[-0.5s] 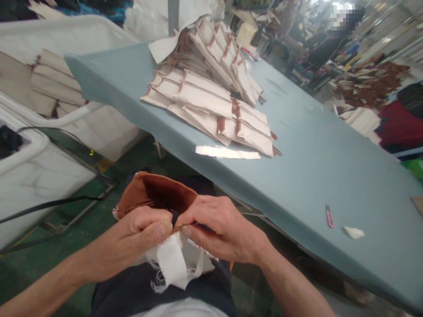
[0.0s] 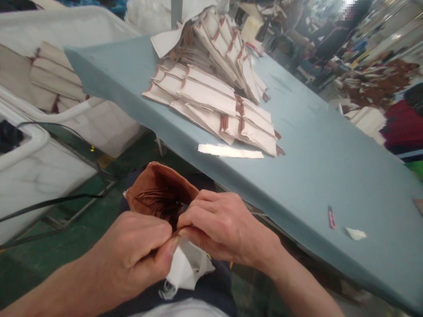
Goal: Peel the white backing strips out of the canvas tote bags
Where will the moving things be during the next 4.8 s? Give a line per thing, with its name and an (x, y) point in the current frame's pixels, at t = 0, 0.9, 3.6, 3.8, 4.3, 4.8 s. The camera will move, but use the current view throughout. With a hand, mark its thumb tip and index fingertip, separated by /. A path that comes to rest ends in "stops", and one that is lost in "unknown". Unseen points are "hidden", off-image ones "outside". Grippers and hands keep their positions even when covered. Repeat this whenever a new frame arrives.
cream canvas tote bag with brown lining: (169, 225) (178, 213) (178, 187) (184, 200) (181, 195) (168, 192)
left hand: (171, 229)/(153, 265) (185, 197)/(161, 219) (180, 188)/(176, 195) (188, 191)/(183, 202) (190, 196)/(188, 201) (192, 200)/(193, 211)
right hand: (175, 230)/(183, 234) (196, 176)/(190, 188) (192, 192)/(206, 203) (195, 196)/(206, 206) (198, 197)/(207, 204) (199, 198)/(198, 205)

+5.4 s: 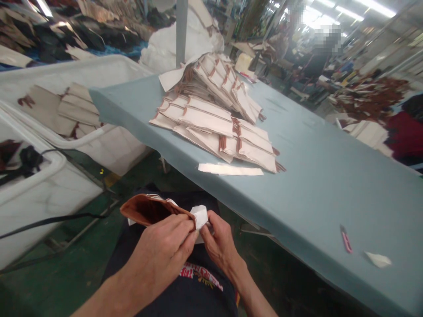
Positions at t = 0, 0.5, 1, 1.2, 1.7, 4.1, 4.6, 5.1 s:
cream canvas tote bag with brown lining: (167, 218) (171, 222) (182, 243) (181, 242) (185, 220) hidden (208, 221) (178, 202)
left hand: (195, 228)/(200, 235) (210, 246)/(213, 247) (227, 275)/(224, 244) (219, 271)/(222, 243) (192, 220)/(195, 225) unknown

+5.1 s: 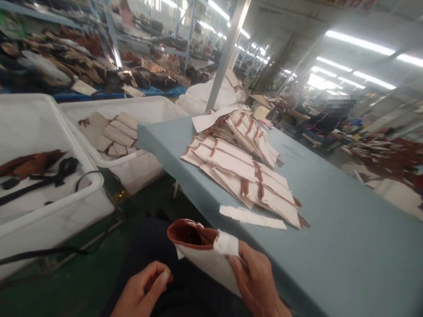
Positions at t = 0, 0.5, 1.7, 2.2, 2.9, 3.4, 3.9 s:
cream canvas tote bag with brown lining: (206, 253) (189, 275) (178, 277) (214, 279) (217, 264) (225, 273) (211, 305)
left hand: (165, 268)/(167, 284) (175, 265)/(181, 273) (188, 275)/(189, 289) (193, 293)/(208, 312) (215, 236)/(217, 240) (232, 240)/(223, 247) (225, 255)/(218, 269)
right hand: (231, 251)/(231, 266) (231, 279)/(230, 305) outside outside/(246, 269) (222, 246)/(233, 243) (236, 242)/(237, 242) (226, 265)/(233, 266)

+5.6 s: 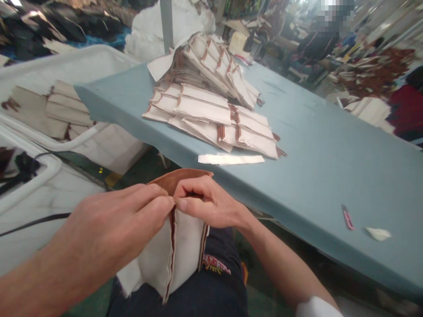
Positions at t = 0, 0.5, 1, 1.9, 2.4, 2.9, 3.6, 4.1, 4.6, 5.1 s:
cream canvas tote bag with brown lining: (169, 236) (172, 230) (174, 227) (153, 258) (162, 251) (163, 246) (195, 246) (200, 242) (187, 246) (178, 247)
left hand: (157, 208)/(162, 223) (154, 214)/(170, 200) (169, 207)/(163, 223) (170, 225)/(143, 247) (157, 202)/(148, 232) (153, 207)/(139, 229) (183, 213)/(185, 219) (188, 204)/(187, 216) (182, 206)/(181, 216) (177, 207)/(178, 218)
right hand: (172, 209)/(185, 212) (170, 218)/(183, 213) (183, 215)/(187, 222) (142, 247)/(182, 223) (151, 215)/(179, 216) (197, 208)/(205, 205) (186, 224)/(205, 218) (187, 221)/(206, 213) (194, 205)/(196, 207) (186, 202)/(182, 212)

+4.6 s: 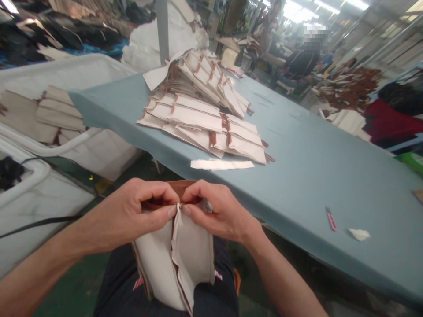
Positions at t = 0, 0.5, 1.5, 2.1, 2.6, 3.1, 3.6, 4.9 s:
cream canvas tote bag with brown lining: (175, 247) (166, 247) (159, 249) (166, 251) (167, 247) (165, 248) (162, 249) (158, 252)
left hand: (172, 209)/(171, 219) (166, 209)/(167, 221) (161, 216)/(162, 223) (162, 207)/(153, 221) (165, 206)/(163, 217) (149, 220)/(173, 214) (144, 220)/(166, 220) (169, 223)/(151, 246)
right hand: (182, 207)/(185, 209) (175, 204)/(171, 213) (176, 214)/(173, 221) (172, 216)/(182, 214) (175, 210)/(179, 213) (168, 209)/(168, 215) (165, 216)/(168, 219) (168, 233)/(175, 238)

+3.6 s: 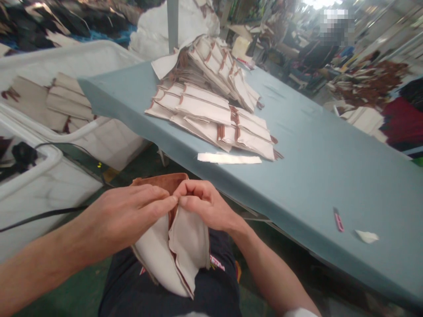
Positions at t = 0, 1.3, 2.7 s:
cream canvas tote bag with brown lining: (172, 236) (170, 238) (150, 262)
left hand: (155, 207)/(176, 208) (179, 210)/(161, 232) (168, 201)/(151, 223)
right hand: (175, 204)/(178, 207) (180, 220)/(186, 226) (143, 211)/(182, 207)

